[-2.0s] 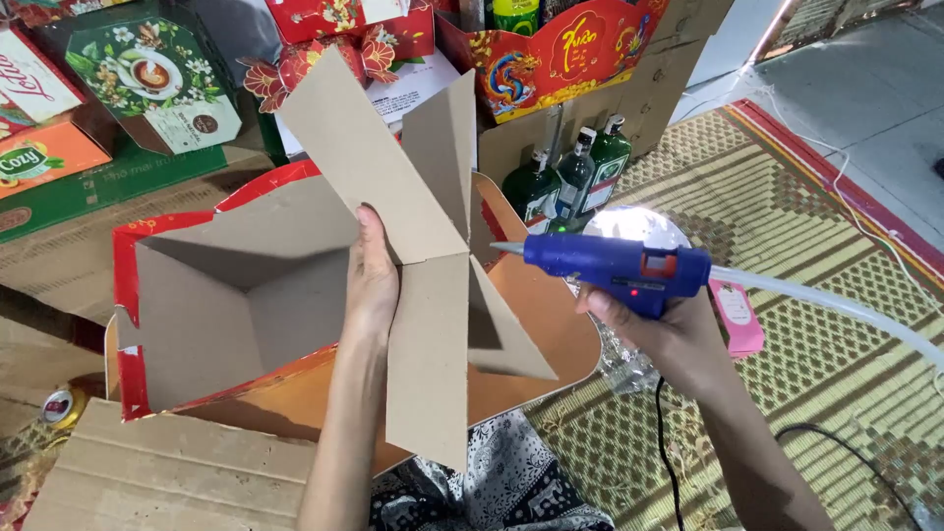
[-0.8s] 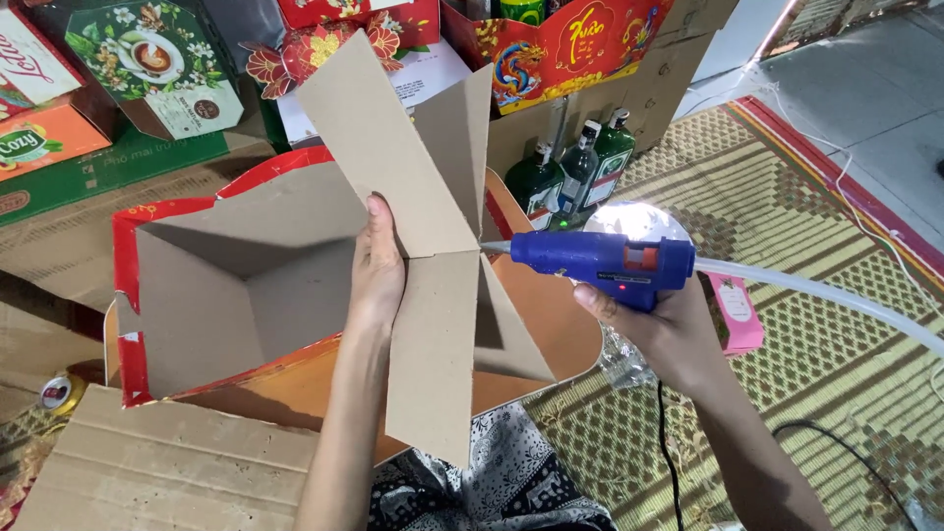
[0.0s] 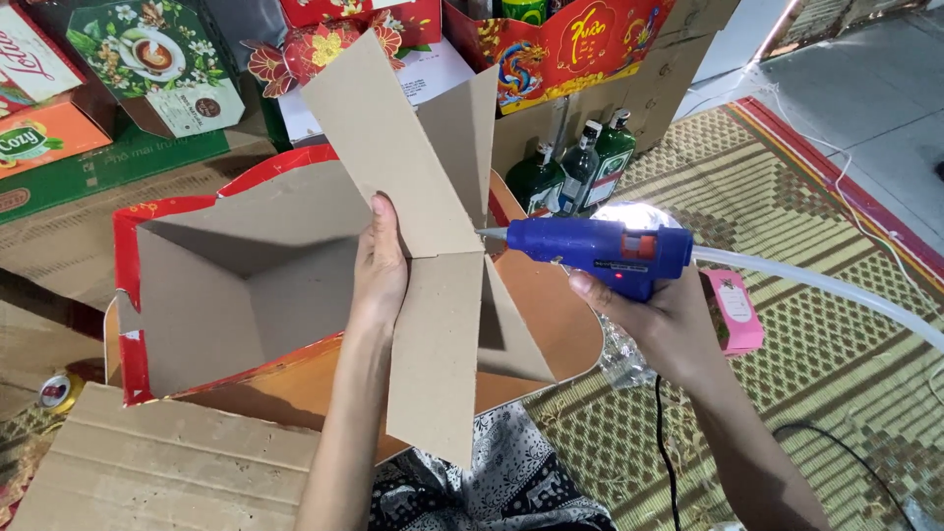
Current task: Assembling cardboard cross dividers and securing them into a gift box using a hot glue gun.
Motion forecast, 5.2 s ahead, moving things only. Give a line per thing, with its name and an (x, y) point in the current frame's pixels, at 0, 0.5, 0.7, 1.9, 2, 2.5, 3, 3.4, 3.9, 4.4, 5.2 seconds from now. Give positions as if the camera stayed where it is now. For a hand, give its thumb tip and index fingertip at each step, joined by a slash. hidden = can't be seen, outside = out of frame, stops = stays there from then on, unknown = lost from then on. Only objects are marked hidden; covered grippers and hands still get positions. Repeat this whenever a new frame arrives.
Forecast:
cardboard cross divider: (453, 252) (451, 253) (452, 253) (449, 251) (449, 251) (448, 250) (449, 250) (449, 250) (450, 251) (448, 254) (403, 207)
blue hot glue gun: (609, 251) (625, 273) (619, 274) (623, 281) (614, 281) (607, 280) (608, 279) (609, 277) (610, 275) (656, 266) (687, 322)
left hand: (362, 212)/(414, 236) (359, 215)/(412, 230) (359, 214)/(415, 230) (362, 213)/(416, 226) (362, 213)/(416, 225) (360, 207)/(415, 225) (358, 211)/(414, 229) (363, 215)/(414, 232) (358, 212)/(413, 232) (358, 215)/(413, 232) (337, 166)/(354, 185)
right hand: (575, 281)/(577, 277) (594, 304)/(593, 290) (593, 306)/(590, 287) (594, 312)/(592, 309) (585, 308)/(582, 309) (586, 314)/(584, 305) (586, 309)/(582, 299) (583, 308)/(580, 294) (584, 303)/(582, 287) (612, 281)/(603, 289) (650, 345)/(657, 342)

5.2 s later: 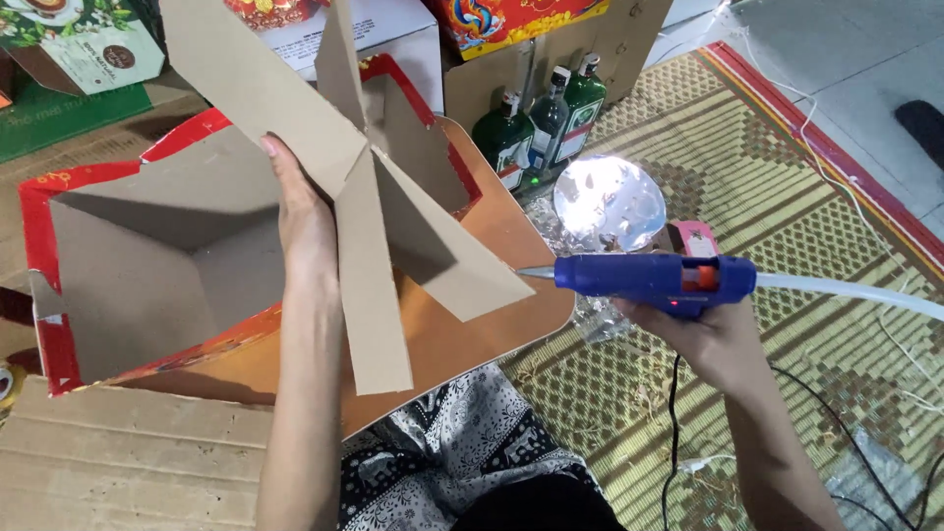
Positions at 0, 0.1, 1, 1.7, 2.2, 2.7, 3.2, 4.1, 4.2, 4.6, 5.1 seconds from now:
blue hot glue gun: (664, 279) (657, 274) (654, 271) (669, 277) (701, 282) (614, 334) (600, 337) (607, 332) (608, 328) (609, 348) (611, 333)
left hand: (273, 119)/(303, 144) (271, 111)/(303, 144) (266, 115)/(302, 148) (262, 144)/(295, 143) stops
right hand: (626, 304)/(633, 301) (618, 293)/(628, 298) (627, 297)/(626, 304) (643, 315)/(644, 285) (654, 314)/(658, 276) (576, 368)/(574, 335) (566, 373)/(578, 356) (577, 369)/(575, 339) (573, 366)/(575, 340) (589, 379)/(567, 300) (582, 365)/(590, 350)

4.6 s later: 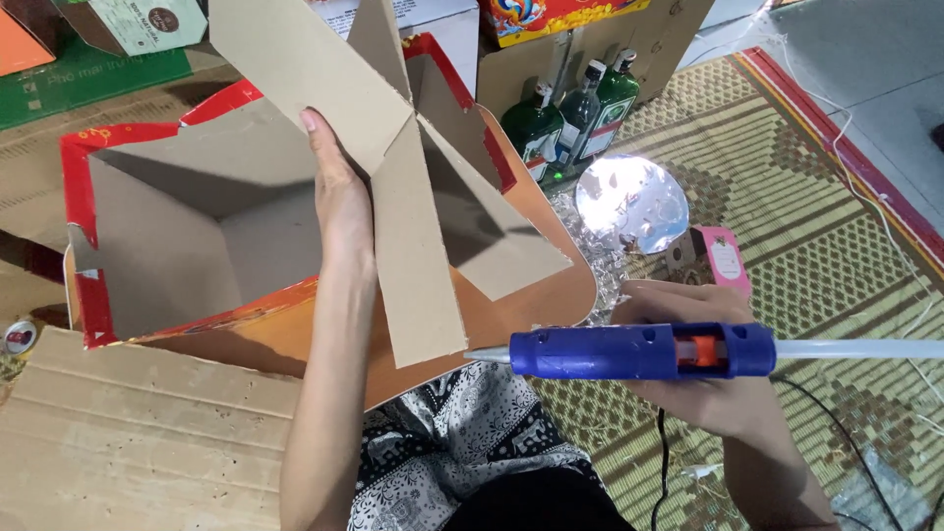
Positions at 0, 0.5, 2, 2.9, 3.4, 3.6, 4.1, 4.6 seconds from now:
cardboard cross divider: (400, 140) (402, 139) (407, 144) (412, 165) (425, 203) stops
blue hot glue gun: (649, 353) (654, 338) (640, 312) (758, 151) (691, 1) outside (679, 18) (679, 14)
left hand: (309, 120)/(341, 126) (313, 120)/(351, 127) (319, 121)/(344, 128) (329, 118)/(360, 120) (359, 123)/(376, 123) (360, 122)/(377, 130) (371, 114)/(377, 123) (372, 112)/(376, 122)
right hand: (625, 382)/(609, 300) (622, 367)/(630, 352) (607, 350)/(621, 333) (674, 189)/(691, 166) (641, 48)/(644, 44) (642, 47)/(644, 50) (628, 69)/(646, 99) (628, 67)/(645, 90)

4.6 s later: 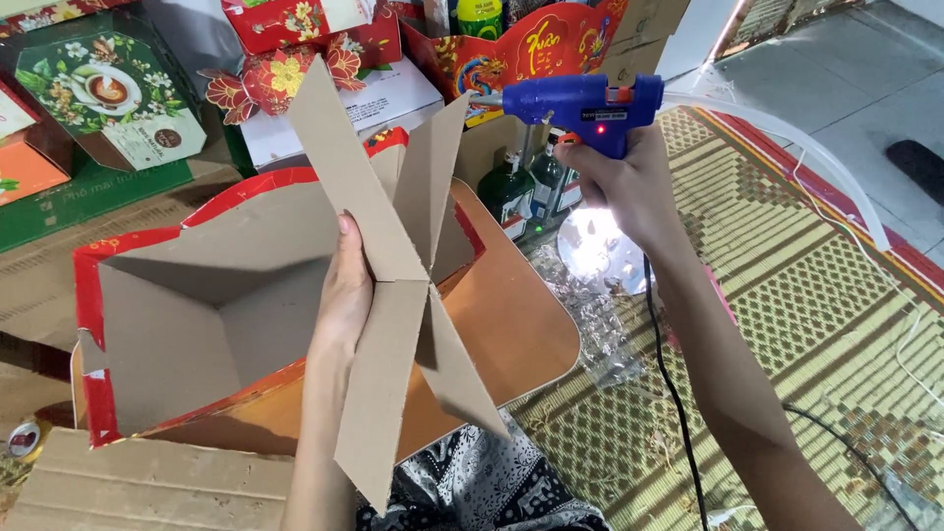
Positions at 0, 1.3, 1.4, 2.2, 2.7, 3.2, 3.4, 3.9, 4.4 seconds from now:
cardboard cross divider: (411, 280) (416, 282) (422, 283) (444, 295) stops
blue hot glue gun: (593, 106) (611, 98) (604, 107) (574, 104) (574, 103) (576, 106) (575, 112) (575, 126) (645, 146)
left hand: (353, 210)/(360, 213) (351, 220)/(366, 219) (355, 220)/(372, 226) (382, 230)/(411, 263) (381, 229)/(411, 267) (382, 229)/(409, 257) (379, 228)/(415, 260) (379, 227)/(418, 261) (368, 220)/(407, 267)
right hand: (562, 148)/(579, 166) (575, 134)/(578, 125) (568, 148)/(571, 130) (533, 151)/(536, 148) (534, 151)/(542, 133) (539, 154)/(541, 145) (536, 159)/(538, 148) (540, 170)/(548, 155) (656, 172)/(622, 162)

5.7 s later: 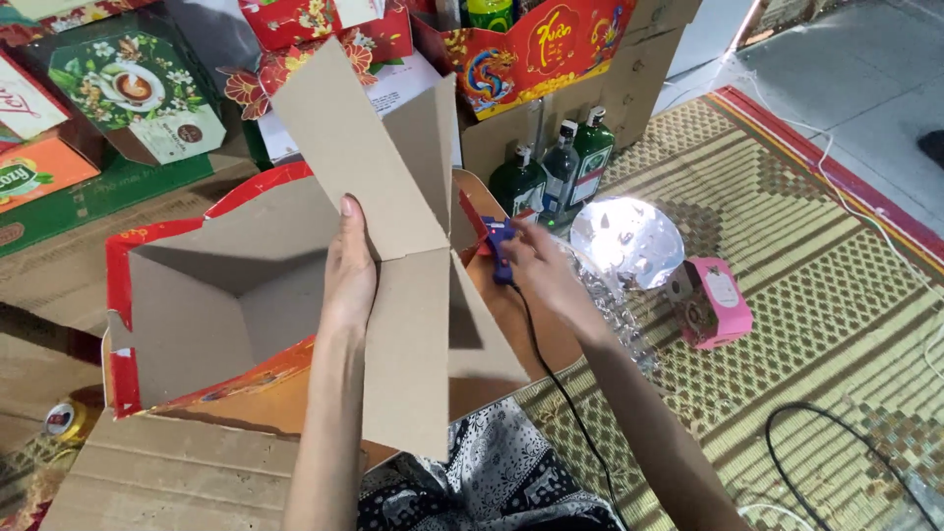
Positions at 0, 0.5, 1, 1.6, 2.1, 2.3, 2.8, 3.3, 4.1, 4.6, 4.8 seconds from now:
cardboard cross divider: (422, 254) (152, 176) (266, 160) (326, 243) (300, 243) (302, 241) (316, 252) (315, 255) (314, 271) (322, 267) (317, 264)
left hand: (348, 200)/(371, 206) outside (286, 133)/(235, 129) (348, 244)/(322, 237) (336, 238)/(314, 241) (278, 252)/(327, 209) (251, 275)/(282, 253) (249, 259)/(267, 230) (243, 335)/(234, 349) (265, 332)/(247, 344) (224, 288)/(215, 256)
right hand: (496, 238)/(504, 219) (524, 159)/(494, 178) (457, 85)/(464, 22) (415, 186)/(403, 173) (404, 214)/(401, 226) (409, 219)/(406, 220) (425, 243)/(416, 241) (428, 255)/(428, 254) (430, 262)/(444, 265) (427, 263)/(440, 258) (386, 241)/(389, 235)

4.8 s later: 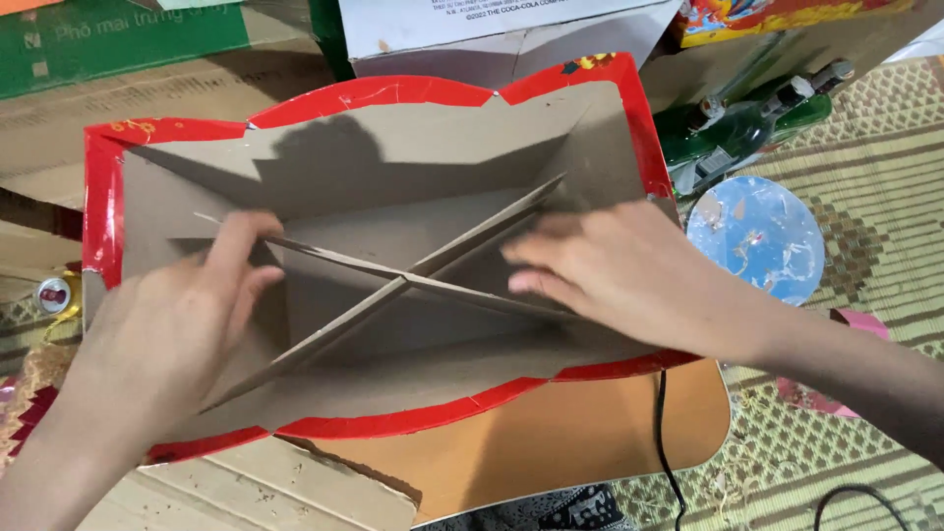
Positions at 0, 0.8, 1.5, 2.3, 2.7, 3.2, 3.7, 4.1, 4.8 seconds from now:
cardboard cross divider: (407, 279) (396, 262) (399, 262) (397, 242) (403, 239) (404, 239) (405, 242) (405, 239) (389, 230)
left hand: (264, 280)/(255, 224) (329, 310)/(263, 348) (281, 357)/(262, 361) (329, 345)/(314, 177) (328, 334)/(307, 169) (270, 334)/(284, 167) (260, 336)/(288, 178) (267, 332)/(287, 177) (277, 330)/(260, 168)
right hand: (522, 278)/(521, 256) (507, 172)/(505, 181) (516, 187)/(509, 192) (541, 321)/(468, 138) (537, 308)/(493, 141) (571, 311)/(502, 146) (579, 306)/(505, 154) (578, 307)/(509, 159) (564, 283)/(504, 148)

